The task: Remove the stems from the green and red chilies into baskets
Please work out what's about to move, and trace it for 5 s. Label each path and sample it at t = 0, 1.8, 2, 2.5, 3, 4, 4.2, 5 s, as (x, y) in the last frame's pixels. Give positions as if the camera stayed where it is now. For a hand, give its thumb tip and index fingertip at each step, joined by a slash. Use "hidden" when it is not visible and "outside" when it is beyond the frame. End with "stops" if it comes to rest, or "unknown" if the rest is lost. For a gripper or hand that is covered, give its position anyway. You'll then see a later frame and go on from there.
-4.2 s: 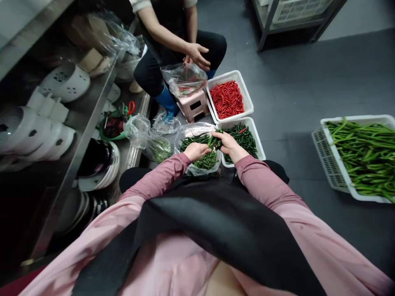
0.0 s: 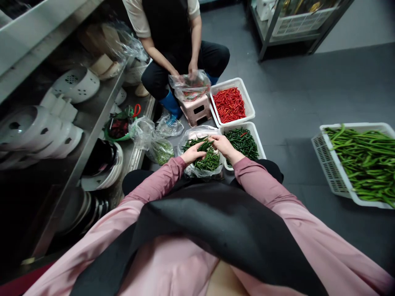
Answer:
bunch of green chilies: hidden (217, 141) (218, 140) (216, 141) (220, 143) (214, 150) (211, 151) (215, 140)
left hand: (208, 154)/(210, 145) (213, 150)/(208, 153) (205, 143)/(200, 150) (211, 144)/(208, 150) (217, 154)/(215, 154) (211, 141)/(208, 150) (213, 142)/(210, 151) (201, 132)/(203, 139)

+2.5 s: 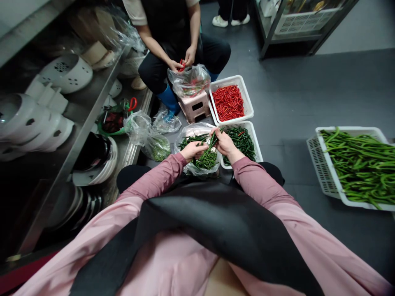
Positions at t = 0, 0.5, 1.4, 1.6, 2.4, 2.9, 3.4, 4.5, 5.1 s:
bunch of green chilies: (214, 140) (218, 142) (212, 148) (209, 149) (213, 138) (201, 136) (206, 132) (208, 139) (209, 141)
left hand: (209, 142)/(206, 148) (214, 153)/(213, 153) (209, 140)/(206, 148) (211, 141)/(208, 150) (199, 129)/(201, 137) unknown
right hand: (216, 124)/(212, 134) (214, 127)/(214, 136) (208, 141)/(209, 145) (203, 148)/(204, 151) (208, 130)/(211, 131) (191, 144)/(195, 142) (199, 129)/(202, 130) (202, 144)/(205, 144) (202, 148)/(206, 149)

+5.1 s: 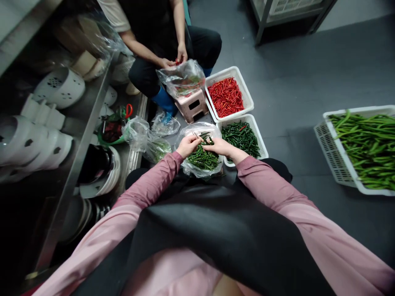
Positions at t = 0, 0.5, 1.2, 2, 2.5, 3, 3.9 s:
bunch of green chilies: (208, 141) (213, 144) (217, 143) (211, 150) (212, 146) (223, 140) (212, 132)
left hand: (204, 139)/(202, 143) (202, 144)/(198, 146) (196, 157)/(197, 152) (206, 151)/(196, 156) (210, 153)/(207, 163) (202, 140)/(200, 136) (207, 140)/(208, 138)
right hand: (201, 149)/(206, 150) (204, 146)/(207, 146) (210, 138)/(209, 136) (200, 142)/(204, 143) (204, 145)/(206, 144) (218, 126)/(220, 129) (205, 134)/(207, 132)

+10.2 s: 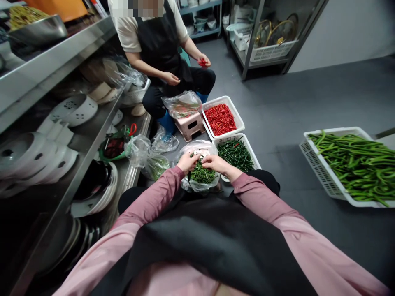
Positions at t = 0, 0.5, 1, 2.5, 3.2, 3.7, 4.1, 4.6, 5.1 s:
small bunch of green chilies: hidden (201, 163) (211, 156) (210, 156) (214, 156) (210, 154) (204, 157) stops
left hand: (203, 152)/(197, 158) (196, 139)/(199, 148) (204, 158)/(203, 165) (205, 168)/(203, 174) (196, 160)/(198, 157) (194, 157)/(195, 154) (200, 153)/(195, 153) (190, 147)/(190, 150) (200, 156)/(196, 158)
right hand: (200, 166)/(202, 164) (196, 168)/(200, 167) (202, 157)/(204, 157) (203, 157)/(205, 158) (207, 151)/(209, 151) (202, 157)/(204, 157) (197, 160)/(198, 158) (198, 157)/(200, 159) (200, 162)/(204, 162)

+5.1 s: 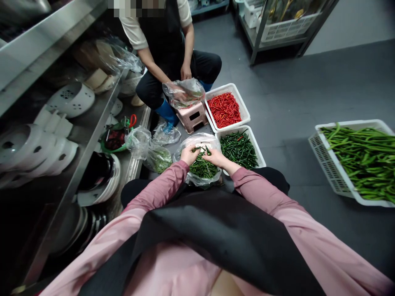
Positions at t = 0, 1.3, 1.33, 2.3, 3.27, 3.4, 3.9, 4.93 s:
small bunch of green chilies: (207, 153) (208, 152) (208, 152) (214, 153) (216, 148) (215, 151) (233, 141) hidden
left hand: (202, 150)/(198, 153) (201, 149)/(201, 150) (201, 150)/(201, 150) (208, 163)/(207, 170) (209, 154)/(207, 154) (213, 158)/(212, 159) (191, 154)/(191, 150) unknown
right hand: (201, 157)/(206, 157) (202, 158)/(204, 158) (203, 159)/(204, 158) (206, 154)/(211, 154) (208, 152)/(212, 150) (205, 153)/(209, 153) (228, 134)/(230, 135) (203, 147)/(207, 150)

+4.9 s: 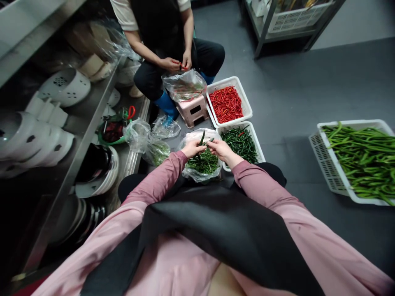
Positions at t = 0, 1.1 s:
right hand: (204, 142)/(208, 145) (197, 160)/(198, 160)

